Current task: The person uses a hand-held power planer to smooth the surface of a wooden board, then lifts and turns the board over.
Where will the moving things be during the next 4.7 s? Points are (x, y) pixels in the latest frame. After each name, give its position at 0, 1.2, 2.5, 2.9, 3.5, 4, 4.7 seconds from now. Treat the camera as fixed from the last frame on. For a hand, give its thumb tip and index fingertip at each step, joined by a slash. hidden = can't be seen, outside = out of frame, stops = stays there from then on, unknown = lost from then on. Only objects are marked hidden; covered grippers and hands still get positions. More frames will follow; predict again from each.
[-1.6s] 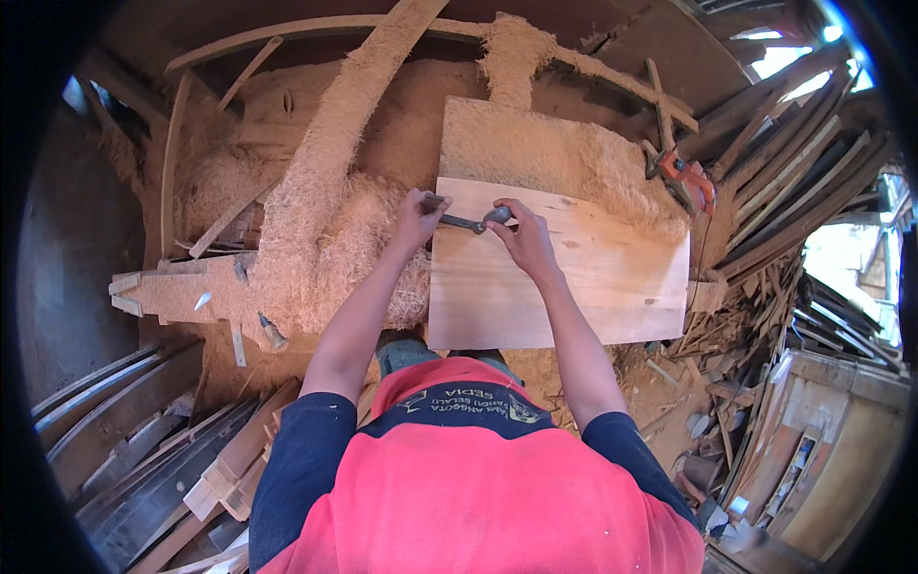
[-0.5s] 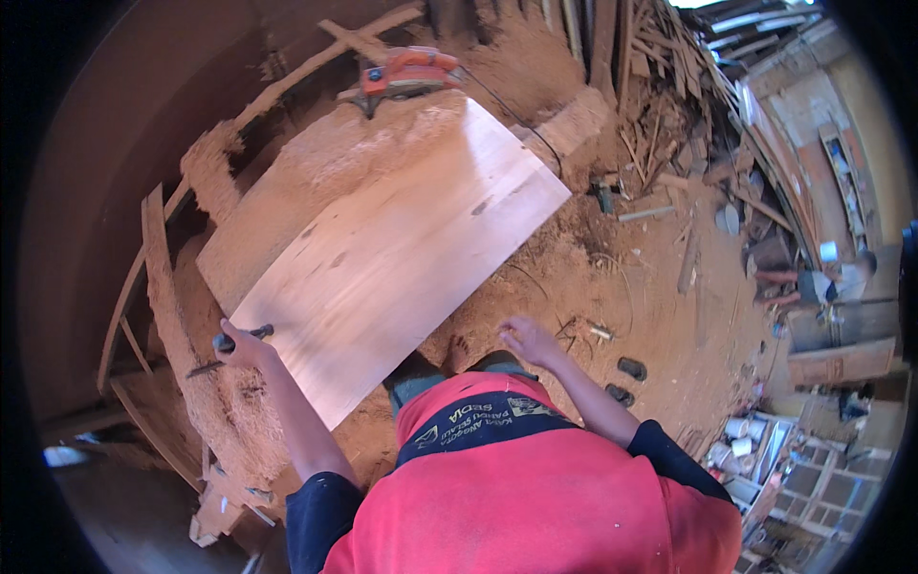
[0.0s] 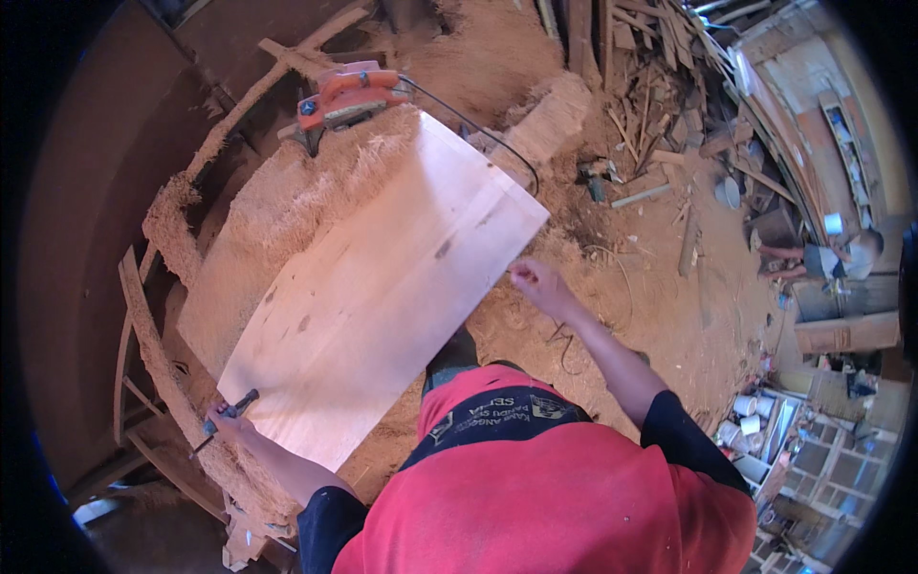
orange electric hand planer: (351, 98) (450, 71) (579, 219) (570, 205) (555, 208) (519, 257) (429, 370)
left hand: (209, 403)/(214, 411) (315, 353)/(296, 373) (588, 245)/(570, 223) (590, 228)/(568, 221) (550, 241)/(534, 273) (508, 291)/(494, 318) (418, 403)/(414, 417)
right hand: (515, 278)/(514, 270) (449, 61)/(453, 59) (578, 230)/(577, 243) (601, 203)/(576, 197) (592, 193)/(580, 185) (556, 243)/(533, 238) (456, 367)/(437, 360)

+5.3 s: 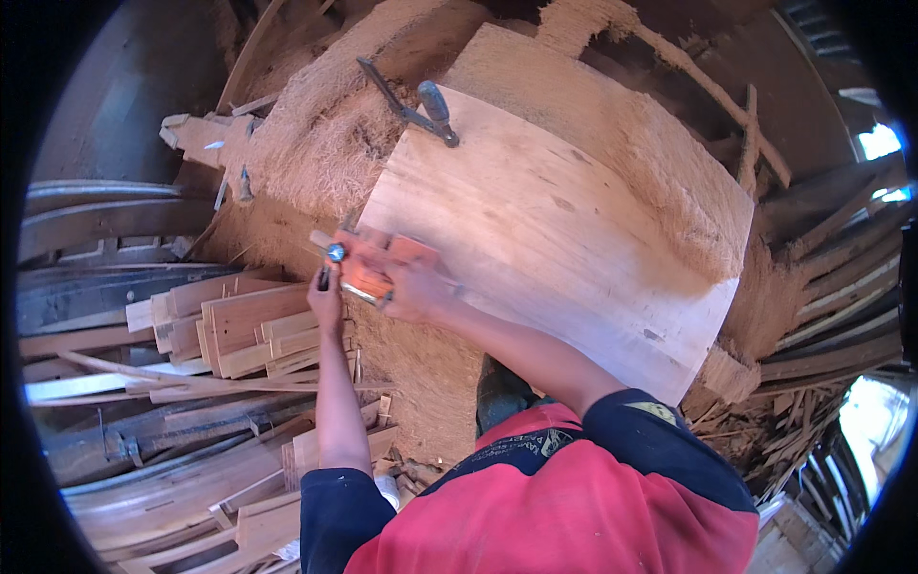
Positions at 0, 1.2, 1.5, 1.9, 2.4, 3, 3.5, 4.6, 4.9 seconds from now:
orange electric hand planer: (373, 268) (684, 414) (661, 404) (583, 370) (432, 297) (359, 256) (632, 388) (502, 320) (383, 274)
left hand: (335, 265)/(330, 265) (659, 418)/(627, 412) (635, 408)/(602, 403) (542, 365)/(509, 357) (394, 294)/(375, 293) (320, 256)/(316, 261) (600, 391)/(569, 389) (480, 400)/(481, 401) (458, 438)/(469, 443)
right hand: (384, 298)/(378, 265) (697, 438)/(700, 424) (678, 430)/(681, 415) (606, 400)/(608, 379) (449, 335)/(438, 291) (368, 288)/(368, 257) (651, 419)/(650, 391) (528, 340)/(532, 330) (405, 285)/(412, 271)

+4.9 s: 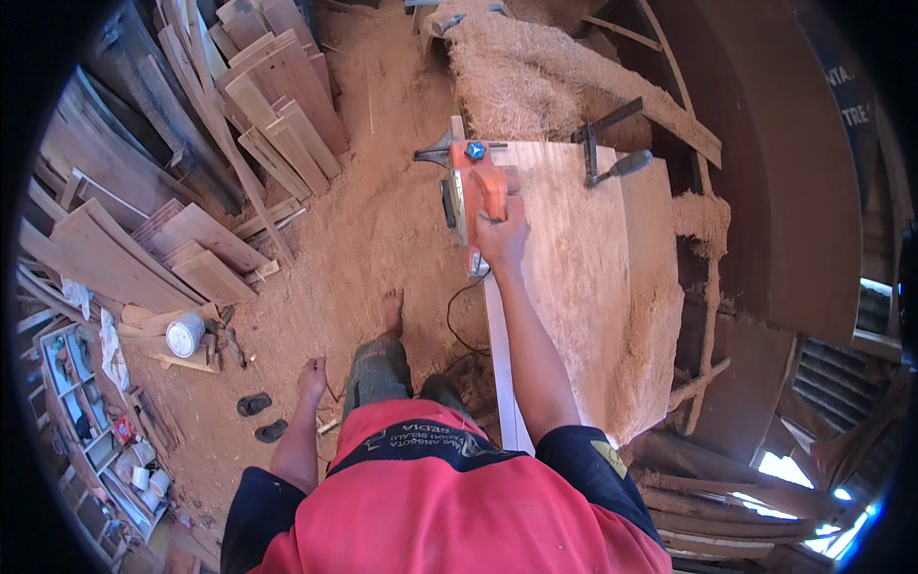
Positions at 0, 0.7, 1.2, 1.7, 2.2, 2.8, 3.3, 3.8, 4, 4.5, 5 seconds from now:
orange electric hand planer: (482, 187) (501, 331) (514, 485) (511, 383) (495, 224) (484, 161) (515, 461) (513, 470) (511, 427) (495, 286) (474, 147)
left hand: (322, 354)/(321, 367) (313, 395)/(317, 403) (368, 422)/(365, 418) (327, 426)/(332, 428) (324, 412)/(333, 413) (306, 400)/(314, 400) (338, 432)/(341, 432) (351, 430)/(351, 428) (339, 429)/(343, 427) (327, 422)/(334, 422) (314, 396)/(324, 397)
right hand: (485, 209)/(497, 209) (504, 354)/(515, 350) (514, 512)/(521, 507) (515, 401)/(519, 403) (501, 230)/(507, 237) (487, 156)/(498, 164) (513, 482)/(529, 471) (513, 492)/(521, 487) (510, 449)/(517, 445) (499, 296)/(510, 298) (479, 144)/(492, 147)

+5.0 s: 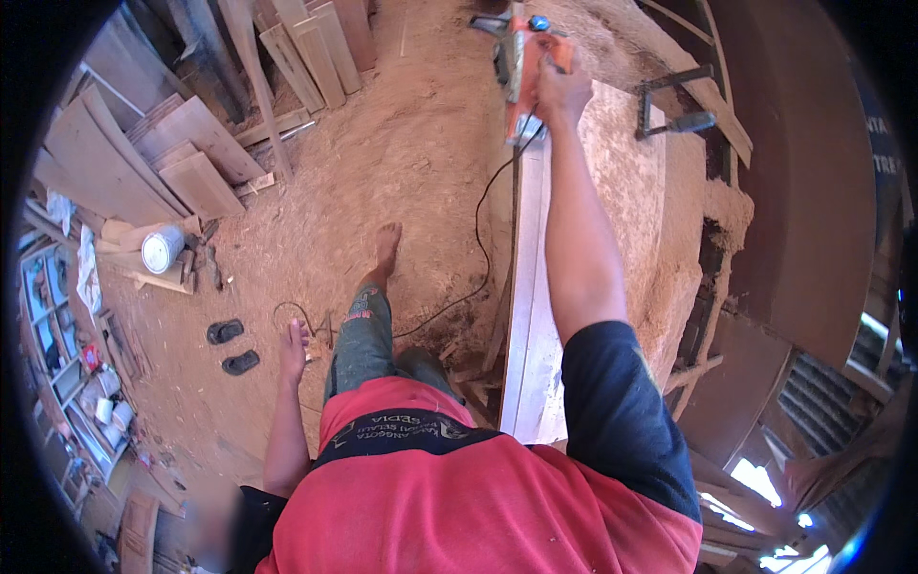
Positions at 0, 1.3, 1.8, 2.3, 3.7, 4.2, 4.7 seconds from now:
orange electric hand planer: (535, 62) (505, 436) (528, 294) (540, 127) (500, 456) (524, 322) (542, 144)
left hand: (292, 321)/(303, 325) (323, 375)/(323, 374) (317, 357)/(322, 362) (307, 337)/(315, 341) (327, 367)/(327, 367) (307, 354)/(310, 355) (301, 325)/(308, 329)
right hand: (543, 58)/(553, 68) (500, 466)/(507, 463) (523, 316)/(530, 318) (542, 133)/(551, 144) (498, 483)/(503, 478) (520, 347)/(525, 344) (535, 155)/(550, 160)

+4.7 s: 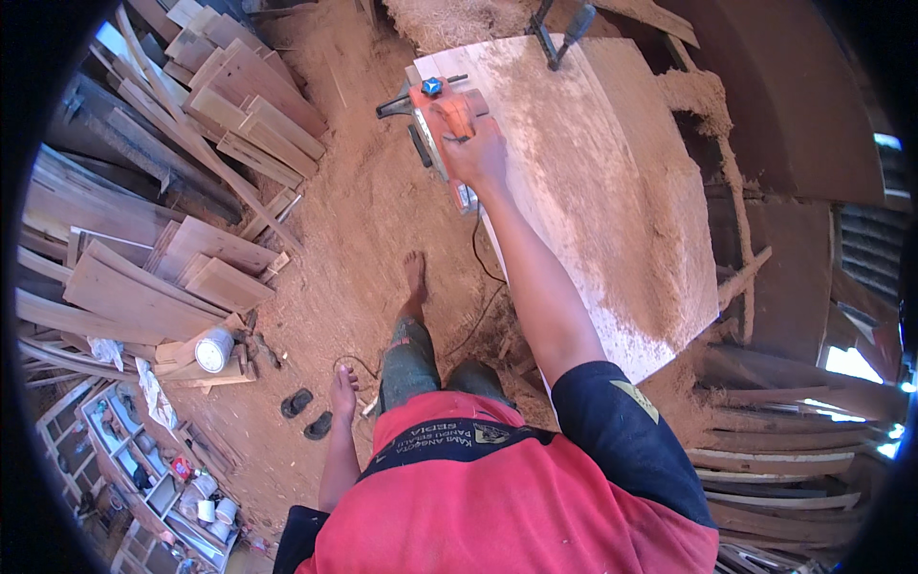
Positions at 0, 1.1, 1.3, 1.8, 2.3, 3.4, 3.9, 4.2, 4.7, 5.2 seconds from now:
orange electric hand planer: (449, 122) (498, 240) (467, 166) (411, 39) (479, 195) (518, 300) (564, 435) (549, 380) (486, 213) (419, 66)
left hand: (341, 366)/(351, 369) (360, 353)/(370, 360) (349, 335)/(361, 343) (318, 293)/(333, 298) (340, 333)/(352, 345) (344, 379)/(353, 383) (390, 390)/(392, 393) (370, 398)/(375, 399) (348, 372)/(359, 376) (318, 327)/(334, 328)
right hand: (446, 134)/(467, 132) (506, 277)/(518, 272) (474, 198)/(485, 190) (412, 48)/(427, 48) (487, 230)/(501, 227) (523, 330)/(536, 322) (570, 462)/(574, 457) (556, 409)/(560, 403) (489, 239)/(498, 234) (420, 68)/(440, 69)

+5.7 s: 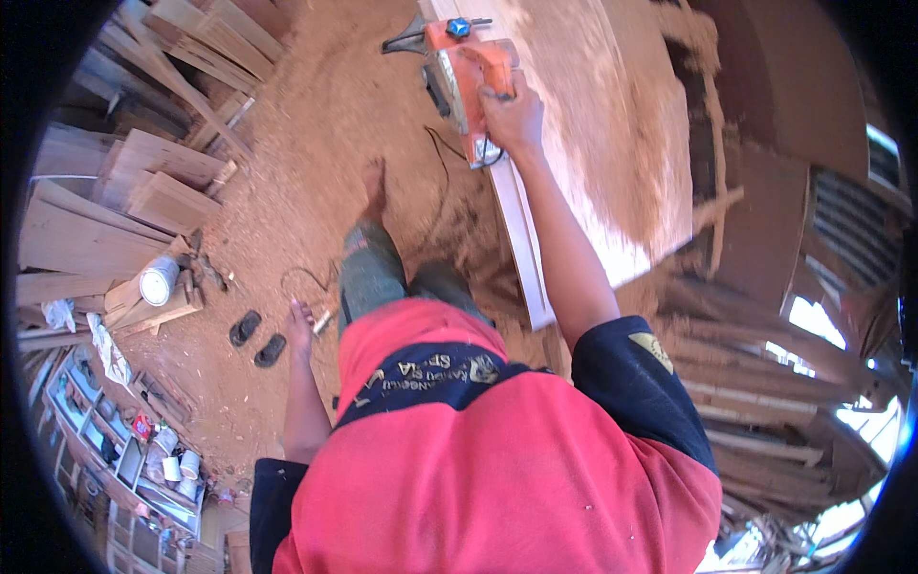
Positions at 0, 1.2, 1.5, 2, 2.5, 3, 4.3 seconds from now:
orange electric hand planer: (473, 77) (499, 171) (461, 31) outside (502, 156) (539, 339) outside
left hand: (292, 299)/(307, 302) (301, 276)/(311, 283) (275, 219)/(290, 227) (256, 225)/(273, 230) (304, 304)/(314, 307) (342, 308)/(344, 312) (266, 204)/(281, 212)
right hand: (480, 86)/(500, 85) (506, 204)/(517, 206) (464, 52)/(475, 56) outside (504, 180)/(522, 184) (545, 375)/(552, 368) outside

